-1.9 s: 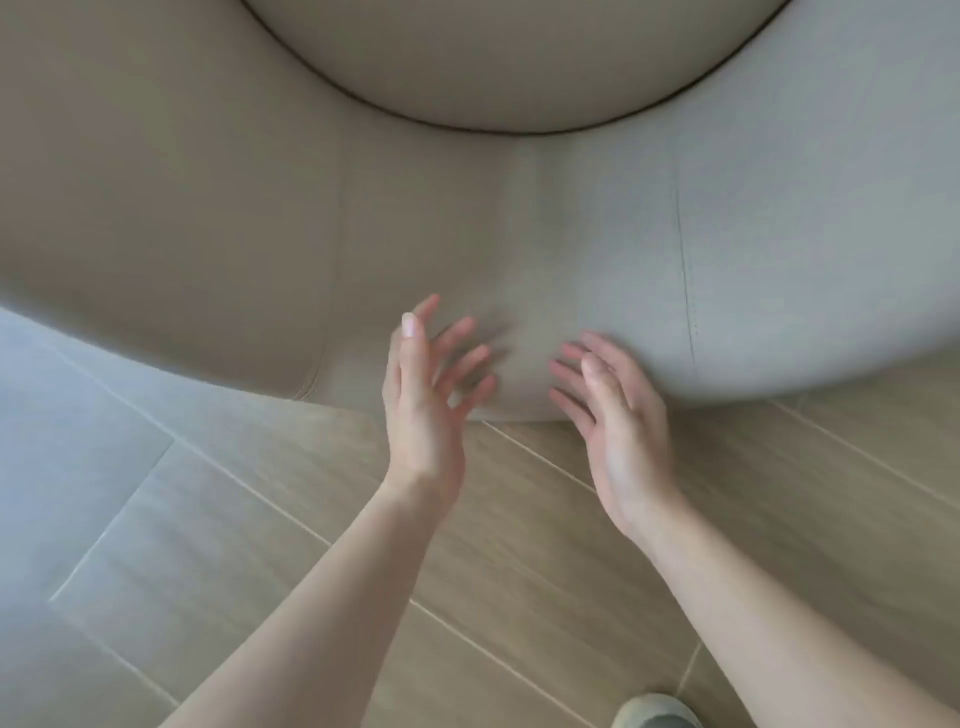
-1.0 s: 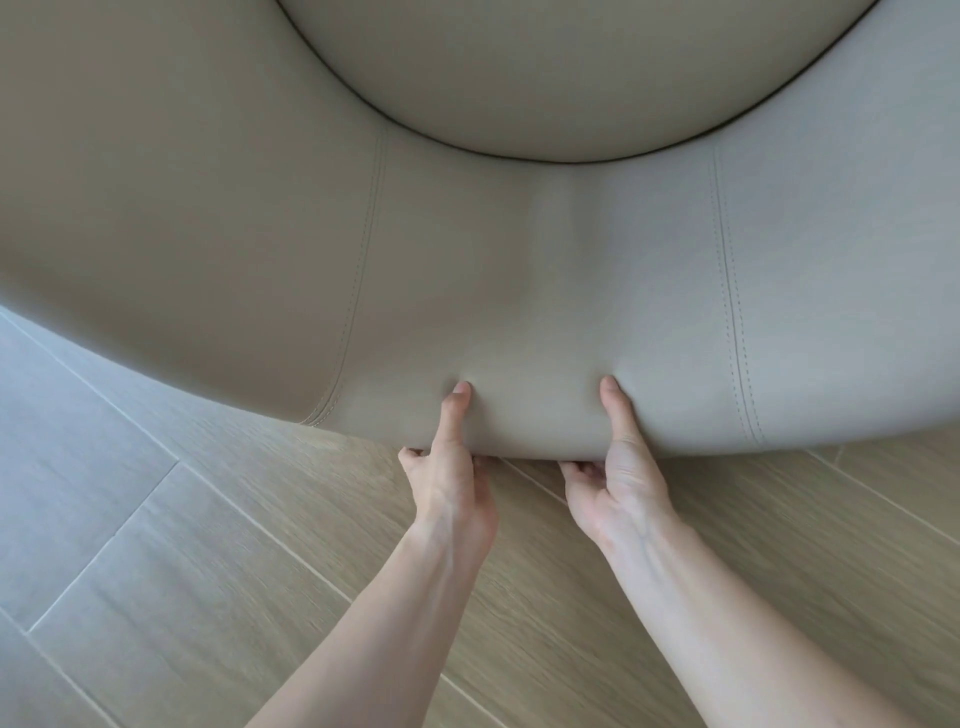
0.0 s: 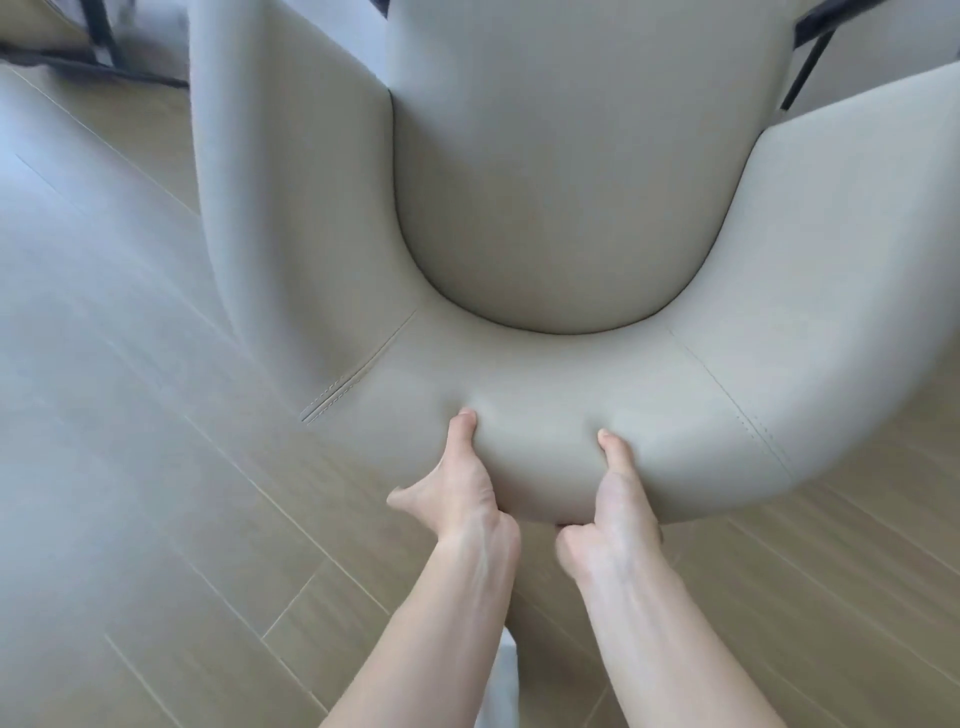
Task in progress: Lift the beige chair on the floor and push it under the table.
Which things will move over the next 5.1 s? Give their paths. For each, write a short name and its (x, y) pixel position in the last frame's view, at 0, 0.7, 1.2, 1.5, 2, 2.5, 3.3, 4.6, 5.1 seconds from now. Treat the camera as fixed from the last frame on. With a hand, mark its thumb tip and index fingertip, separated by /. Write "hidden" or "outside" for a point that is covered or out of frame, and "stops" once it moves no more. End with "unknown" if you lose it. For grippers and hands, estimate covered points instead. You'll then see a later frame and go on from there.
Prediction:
beige armchair with black legs: (562, 255) (578, 92) (582, 73) (578, 77) (573, 103) (608, 91) stops
left hand: (472, 408)/(421, 464) (523, 75)/(464, 144) outside/(477, 61) outside/(486, 29) outside/(485, 13) outside unknown
right hand: (588, 422)/(605, 458) (650, 56)/(660, 120) outside/(680, 54) outside/(687, 32) outside/(676, 17) outside unknown

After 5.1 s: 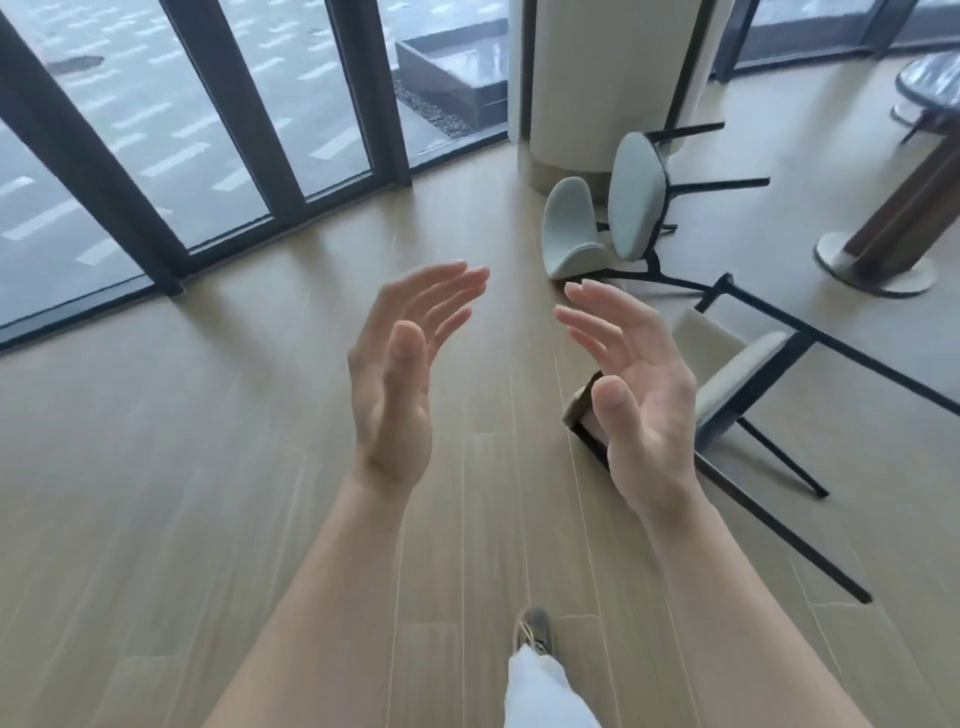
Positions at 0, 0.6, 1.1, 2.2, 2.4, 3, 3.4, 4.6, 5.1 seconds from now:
beige armchair with black legs: (720, 383) (720, 383) (720, 383) (720, 383) (720, 383) (720, 383) (720, 383) (663, 398) (751, 360)
left hand: (413, 294)/(458, 256) (451, 60)/(471, 79) (489, 45)/(512, 61) (695, 114)/(710, 139) (693, 154)/(700, 181) (632, 328)/(642, 344) (632, 364)/(636, 379) (636, 364)/(645, 364) (714, 320)/(712, 310)
right hand: (611, 355)/(587, 281) (550, 99)/(559, 108) (557, 78)/(580, 91) (695, 143)/(721, 173) (677, 179)/(699, 205) (616, 344)/(625, 366) (601, 381)/(604, 398) (611, 381)/(604, 395) (679, 343)/(657, 356)

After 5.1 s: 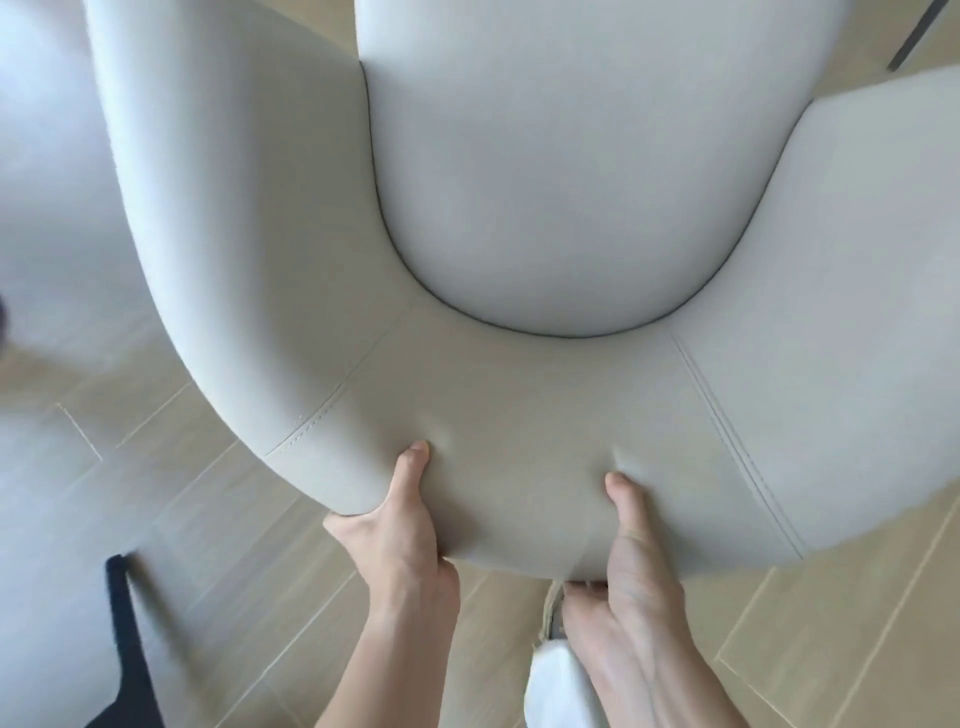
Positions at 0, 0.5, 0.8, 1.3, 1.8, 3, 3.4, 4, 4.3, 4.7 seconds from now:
beige armchair with black legs: (555, 278) outside outside outside outside (678, 159) (678, 159) (678, 159) (678, 159) hidden
left hand: (421, 441)/(372, 469) (509, 45)/(485, 91) outside outside outside unknown
right hand: (607, 464)/(625, 499) (671, 105)/(702, 181) outside outside outside unknown

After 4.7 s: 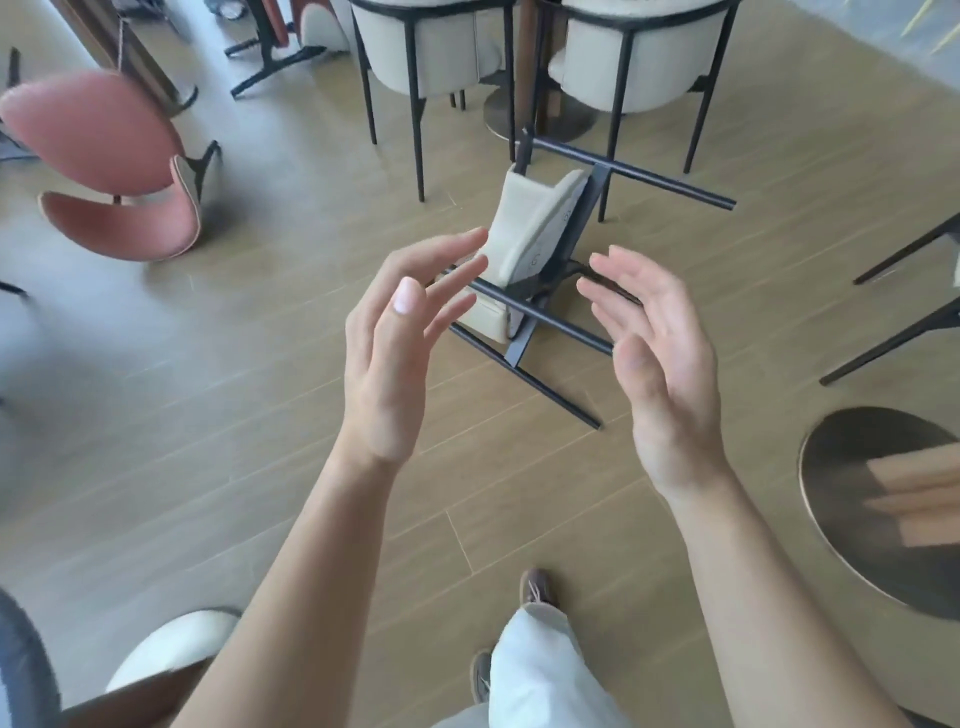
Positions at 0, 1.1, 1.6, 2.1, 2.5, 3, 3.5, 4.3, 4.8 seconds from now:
beige armchair with black legs: (525, 252) (525, 252) (525, 252) (525, 252) (525, 252) (525, 252) (502, 271) (600, 192) (690, 215)
left hand: (425, 256)/(474, 227) outside outside (476, 7)/(494, 31) (469, 149)/(482, 168) (477, 248)/(476, 257) (491, 259)/(497, 256) (573, 169)/(574, 154) (668, 175)/(664, 159)
right hand: (624, 322)/(605, 257) (403, 5)/(448, 30) outside/(485, 34) (464, 65)/(488, 96) (456, 188)/(467, 209) (451, 277)/(449, 284) (461, 291)/(461, 307) (534, 220)/(527, 240) (637, 230)/(613, 260)

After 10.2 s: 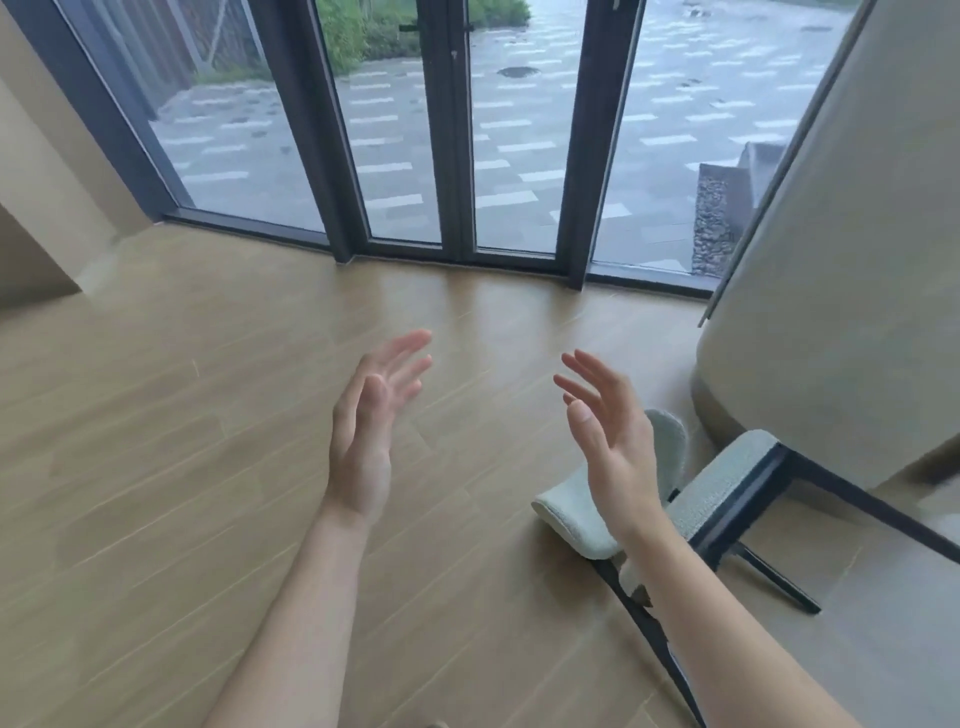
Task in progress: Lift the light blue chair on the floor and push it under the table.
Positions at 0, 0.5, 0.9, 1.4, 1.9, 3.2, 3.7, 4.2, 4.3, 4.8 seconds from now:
light blue fabric chair: (675, 503) (675, 503) (675, 503) (675, 503) (675, 503) (766, 554) (919, 637) outside outside outside
left hand: (375, 359)/(422, 323) (580, 157)/(611, 169) (670, 152)/(695, 173) (698, 265)/(714, 289) (613, 417)/(621, 431) (698, 429)/(714, 420) (875, 494)/(876, 473) outside outside (914, 530)/outside
right hand: (568, 391)/(572, 351) (667, 243)/(688, 235) (727, 241)/(758, 252) (676, 334)/(695, 356) (589, 456)/(587, 471) (667, 470)/(640, 481) (837, 570)/(801, 579) outside/(938, 682) outside/(930, 684) (931, 541)/outside

